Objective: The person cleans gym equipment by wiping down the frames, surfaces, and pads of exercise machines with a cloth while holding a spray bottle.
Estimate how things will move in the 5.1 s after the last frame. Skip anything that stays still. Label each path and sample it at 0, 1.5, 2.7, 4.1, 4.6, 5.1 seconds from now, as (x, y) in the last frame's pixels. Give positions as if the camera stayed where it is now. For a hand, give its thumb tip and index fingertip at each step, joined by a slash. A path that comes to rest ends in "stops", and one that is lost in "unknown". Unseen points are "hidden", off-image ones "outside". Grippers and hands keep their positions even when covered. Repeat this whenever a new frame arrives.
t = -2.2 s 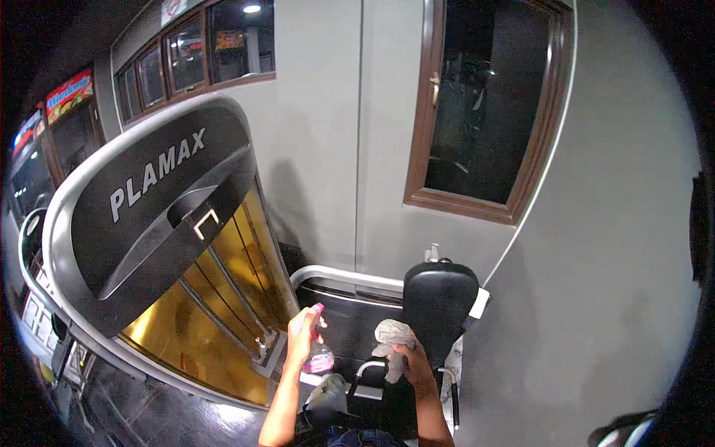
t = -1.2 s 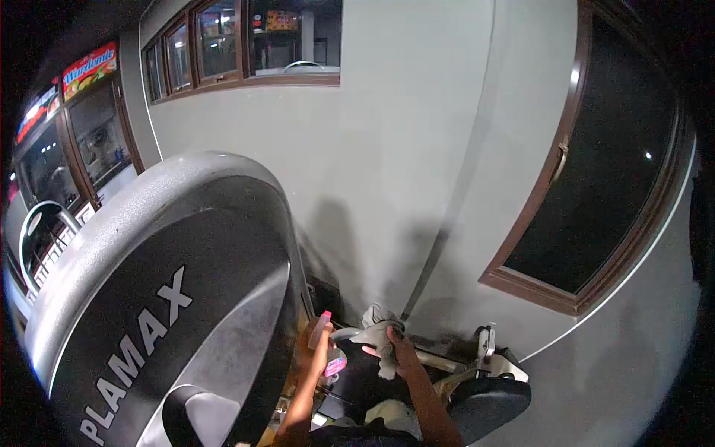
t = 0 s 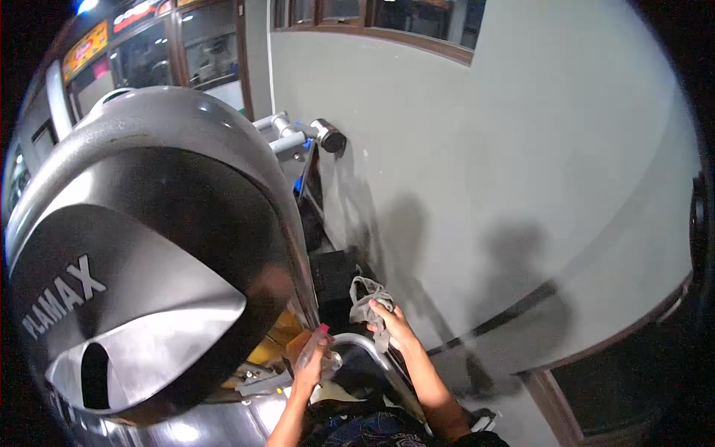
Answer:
clear spray bottle with pink nozzle: (322, 353) (329, 357) (315, 367) stops
gray cleaning cloth: (370, 304) (356, 322) (323, 325) (311, 318) (319, 344) (322, 347)
left hand: (323, 338)/(328, 344) (330, 343)/(325, 352) (310, 351)/(309, 354) (313, 355)/(308, 352) (310, 358)/(306, 355) (304, 361)/(307, 354)
right hand: (372, 304)/(371, 302) (357, 319)/(356, 321) (322, 335)/(323, 317) (314, 323)/(309, 314) (315, 344)/(317, 342) (317, 351)/(318, 344)

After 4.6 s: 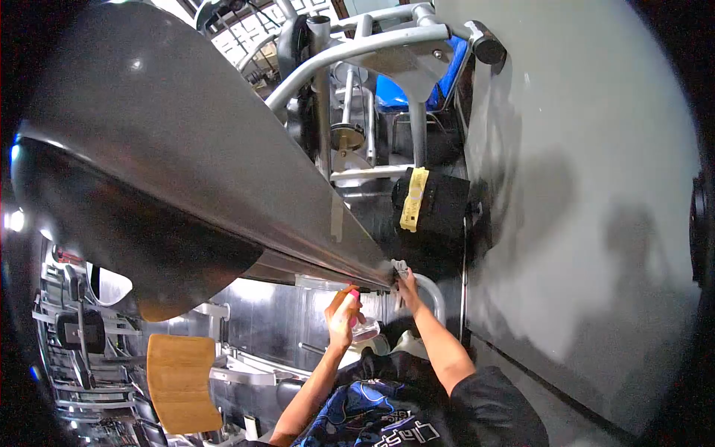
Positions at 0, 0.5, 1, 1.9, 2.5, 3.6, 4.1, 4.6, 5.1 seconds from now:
clear spray bottle with pink nozzle: (359, 320) (355, 316) (353, 319) (351, 327) (337, 327) (322, 314) (329, 298) (323, 307) (317, 307)
gray cleaning cloth: (399, 272) (393, 281) (385, 286) (382, 283) (381, 276) (387, 248) (390, 230) (390, 257) (376, 270)
left hand: (351, 299)/(356, 291) (342, 300)/(357, 290) (345, 298)/(356, 287) (340, 304)/(355, 289) (322, 310)/(340, 296) (318, 306)/(336, 290) (330, 292)/(342, 287) (319, 285)/(331, 280) (307, 295)/(328, 272)
right hand: (392, 271)/(399, 268) (384, 284)/(392, 275) (385, 281)/(380, 273) (379, 279)/(387, 268) (361, 288)/(377, 269) (374, 252)/(380, 227) (375, 233)/(379, 209) (380, 258)/(391, 232) (357, 277)/(364, 266)

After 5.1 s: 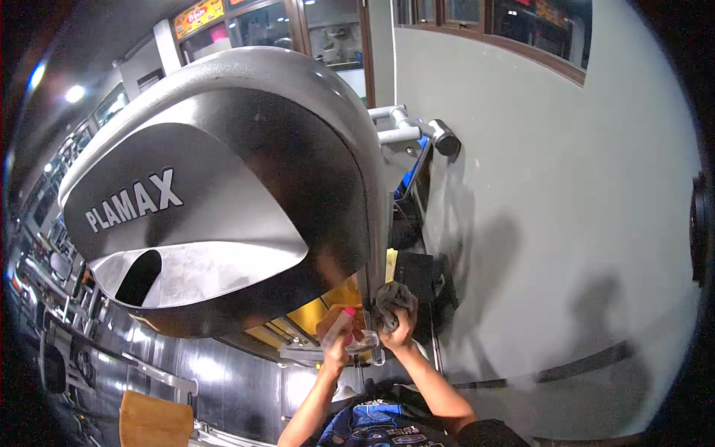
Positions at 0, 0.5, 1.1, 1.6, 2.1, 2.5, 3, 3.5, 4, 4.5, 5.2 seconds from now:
clear spray bottle with pink nozzle: (352, 336) (351, 343) (349, 344) (350, 337) (347, 344) (345, 345) (327, 318) (312, 320) (294, 325) (288, 329) (295, 330)
gray cleaning cloth: (394, 303) (385, 305) (400, 262) (398, 274) (383, 280) (406, 210) (398, 233) (384, 263) (403, 208) (374, 172) (407, 200)
left hand: (348, 324)/(356, 310) (351, 333)/(353, 317) (358, 334)/(362, 336) (365, 323)/(363, 324) (364, 331)/(360, 334) (362, 316)/(353, 312) (346, 275)/(324, 294) (337, 291)/(318, 292) (310, 294)/(305, 298) (288, 308)/(303, 295) (297, 303)/(306, 293)
right hand: (379, 312)/(386, 301) (373, 319)/(372, 308) (391, 268)/(391, 249) (382, 295)/(393, 271) (367, 301)/(376, 284) (392, 238)/(394, 217) (372, 258)/(385, 230) (370, 279)/(375, 260) (389, 234)/(392, 212) (352, 216)/(352, 172) (398, 213)/(401, 192)

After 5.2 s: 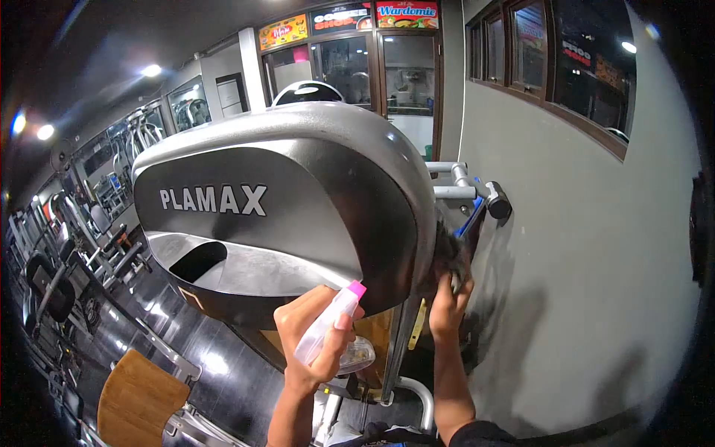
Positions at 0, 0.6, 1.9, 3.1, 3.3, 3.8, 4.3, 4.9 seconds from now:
clear spray bottle with pink nozzle: (337, 336) (334, 341) (295, 341) (283, 349) (286, 348) (290, 345) (276, 324) (247, 247)
gray cleaning cloth: (450, 255) (399, 280) (346, 282) (438, 259) (430, 201) (442, 183) (427, 166) (409, 139)
left hand: (347, 315)/(353, 311) (326, 314)/(349, 310) (272, 292)/(306, 301) (268, 310)/(299, 315) (270, 309)/(301, 315) (267, 296)/(303, 304) (234, 260)/(281, 268) (250, 100)/(277, 143)
right hand: (440, 265)/(446, 247) (387, 305)/(388, 285) (350, 314)/(334, 290) (420, 276)/(432, 258) (417, 212)/(438, 177) (434, 171)/(438, 166) (419, 147)/(432, 133) (397, 127)/(404, 104)

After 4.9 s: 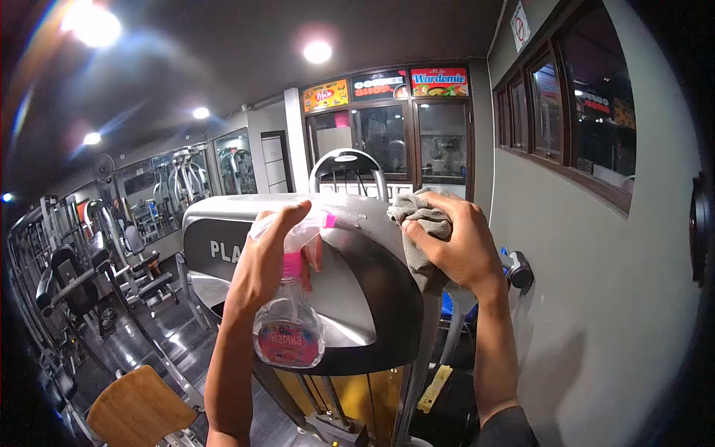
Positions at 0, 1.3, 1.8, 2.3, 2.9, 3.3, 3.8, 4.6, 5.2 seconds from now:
clear spray bottle with pink nozzle: (290, 304) (216, 289) (229, 294) (211, 309) (217, 311) (216, 312) (235, 317) (219, 325) (220, 327)
gray cleaning cloth: (421, 230) (322, 249) (373, 298) (373, 275) (369, 270) (375, 280) (367, 306) (345, 321) (350, 332)
left hand: (301, 200)/(319, 230) (238, 236)/(251, 262) (245, 233)/(266, 257) (227, 253)/(250, 285) (234, 260)/(253, 287) (235, 266)/(249, 295) (258, 286)/(270, 279) (244, 288)/(254, 312) (244, 294)/(254, 313)
right hand: (410, 222)/(420, 199) (319, 272)/(307, 242) (370, 290)/(391, 277) (372, 284)/(366, 261) (366, 275)/(356, 251) (376, 293)/(359, 265) (380, 320)/(354, 294) (337, 338)/(343, 320) (339, 335)/(355, 323)

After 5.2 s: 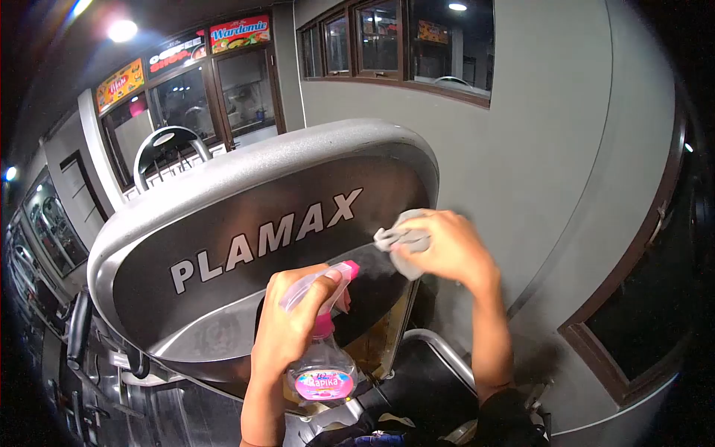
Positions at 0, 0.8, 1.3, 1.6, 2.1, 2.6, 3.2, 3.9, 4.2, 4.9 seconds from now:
clear spray bottle with pink nozzle: (322, 351) (317, 357) (317, 361) (325, 359) (323, 361) (320, 362) (305, 367) (263, 372) stops
gray cleaning cloth: (407, 241) (413, 273) (419, 281) (425, 273) (399, 316) (381, 324) (409, 233) (361, 245) (368, 260) (349, 210)
left hand: (328, 279)/(333, 296) (308, 283)/(321, 304) (309, 285)/(323, 308) (317, 282)/(331, 310) (316, 292)/(325, 314) (315, 290)/(327, 315) (306, 291)/(310, 301) (252, 296)/(281, 320) (253, 312)/(277, 325) (242, 310)/(275, 318)
right hand: (403, 250)/(399, 234) (387, 285)/(403, 272) (397, 291)/(413, 280) (407, 285)/(420, 275) (387, 317)/(396, 309) (368, 335)/(368, 325) (411, 253)/(400, 230) (374, 259)/(354, 248) (383, 283)/(357, 267) (351, 219)/(330, 209)

